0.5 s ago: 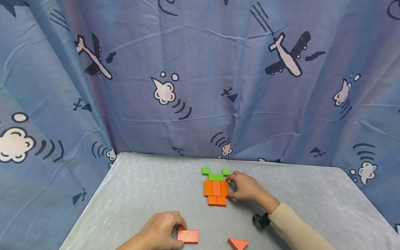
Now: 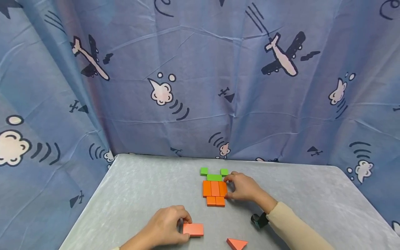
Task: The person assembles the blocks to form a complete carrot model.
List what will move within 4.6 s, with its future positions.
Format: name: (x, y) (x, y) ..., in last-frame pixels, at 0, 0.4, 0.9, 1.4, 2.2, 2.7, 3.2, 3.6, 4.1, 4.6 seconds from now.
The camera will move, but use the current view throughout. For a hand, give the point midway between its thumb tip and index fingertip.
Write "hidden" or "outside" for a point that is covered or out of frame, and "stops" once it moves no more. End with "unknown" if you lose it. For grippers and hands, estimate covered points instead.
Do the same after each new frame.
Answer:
salmon rectangular block: (193, 230) (207, 220) (217, 213) (217, 210) stops
salmon triangular block: (237, 244) (237, 244) (237, 244) (237, 244) (237, 244) (237, 244) (237, 244) (239, 244) (231, 235) (219, 219)
left hand: (196, 230) (209, 220) (220, 213) (220, 210) (220, 210) (231, 223) (248, 244) (249, 245) (240, 237) (229, 221)

